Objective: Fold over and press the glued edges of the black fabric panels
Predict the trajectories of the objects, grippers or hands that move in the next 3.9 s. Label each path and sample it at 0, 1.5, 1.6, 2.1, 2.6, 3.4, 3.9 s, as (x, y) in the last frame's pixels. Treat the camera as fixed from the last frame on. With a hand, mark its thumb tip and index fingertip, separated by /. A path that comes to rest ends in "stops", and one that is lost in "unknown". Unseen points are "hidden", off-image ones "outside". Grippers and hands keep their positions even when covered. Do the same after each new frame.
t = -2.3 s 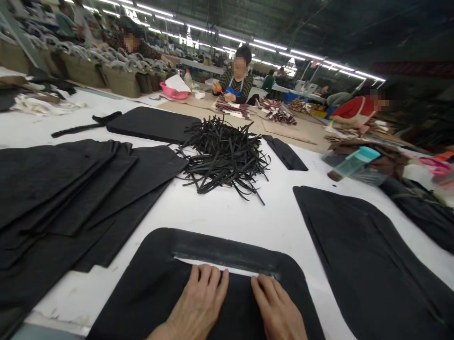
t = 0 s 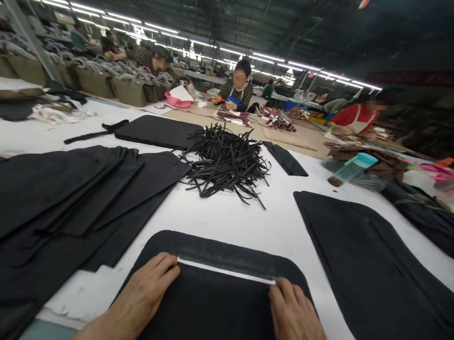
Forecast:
black fabric panel with slit: (216, 300) (212, 291) (215, 291) (214, 291) (211, 291) (213, 295) (213, 297)
left hand: (163, 275)/(182, 274) (180, 252)/(183, 259) (180, 252)/(184, 259) (182, 249)/(183, 257) (181, 246)/(182, 255) (183, 269)/(193, 264) (190, 272)/(209, 257)
right hand: (278, 295)/(268, 294) (197, 261)/(197, 262) (204, 261)/(203, 264) (225, 263)/(221, 269) (226, 258)/(221, 265) (227, 257)/(223, 260) (227, 257)/(222, 260)

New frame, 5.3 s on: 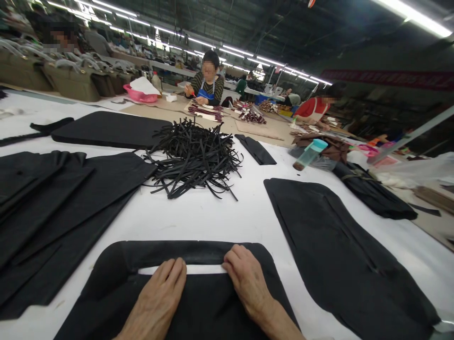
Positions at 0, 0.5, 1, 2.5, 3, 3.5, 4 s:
black fabric panel with slit: (192, 300) (191, 302) (192, 302) (187, 288) (186, 290) (191, 297) (182, 302)
left hand: (165, 286)/(186, 266) (169, 287)/(194, 264) (186, 285)/(201, 264) (217, 271)/(239, 260) (214, 272)/(238, 261) (156, 282)/(179, 263) (195, 298)/(211, 270)
right hand: (227, 262)/(226, 269) (227, 255)/(226, 261) (230, 253)/(226, 260) (245, 263)/(248, 258) (249, 265)/(249, 262) (253, 262)/(250, 261) (214, 266)/(214, 269)

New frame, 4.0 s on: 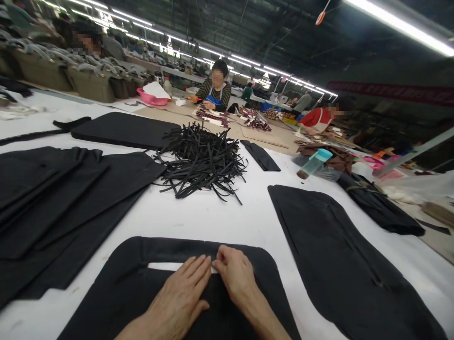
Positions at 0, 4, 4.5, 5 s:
black fabric panel with slit: (188, 297) hidden (311, 226) (311, 226)
black fabric panel with glue patch: hidden outside outside (167, 267)
left hand: (200, 295)/(216, 269) outside (87, 258)/(96, 264) unknown

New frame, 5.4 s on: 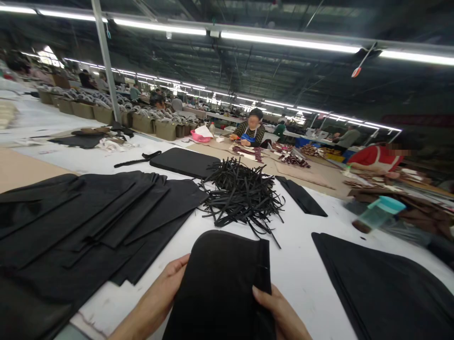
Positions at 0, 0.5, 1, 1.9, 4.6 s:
black fabric panel with glue patch: (223, 288) (226, 296) (229, 297) (255, 295) (259, 301)
left hand: (196, 260)/(202, 256) (193, 295)/(204, 268) (189, 321)/(210, 269) (243, 298)/(243, 269) unknown
right hand: (255, 287)/(245, 278) (256, 283)/(248, 279) (257, 282)/(247, 276) (255, 302)/(242, 284) (266, 284)/(262, 303)

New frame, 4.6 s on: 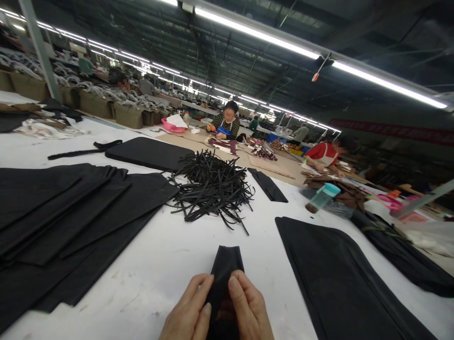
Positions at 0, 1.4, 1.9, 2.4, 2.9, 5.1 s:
black fabric panel with glue patch: (222, 295) (223, 294) (224, 294) (211, 294) (196, 289) hidden
right hand: (229, 276)/(225, 294) (217, 287)/(218, 298) (216, 290)/(218, 310) (201, 282)/(202, 302) (224, 262)/(226, 276) unknown

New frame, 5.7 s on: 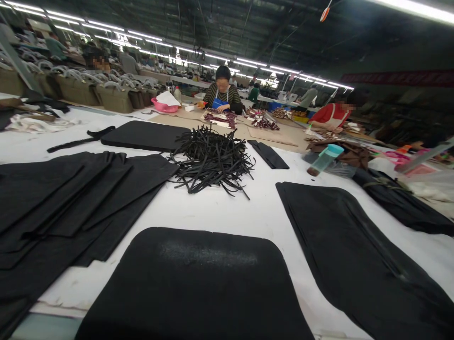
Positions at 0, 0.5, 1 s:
black fabric panel with glue patch: (199, 288) (204, 289) (202, 298)

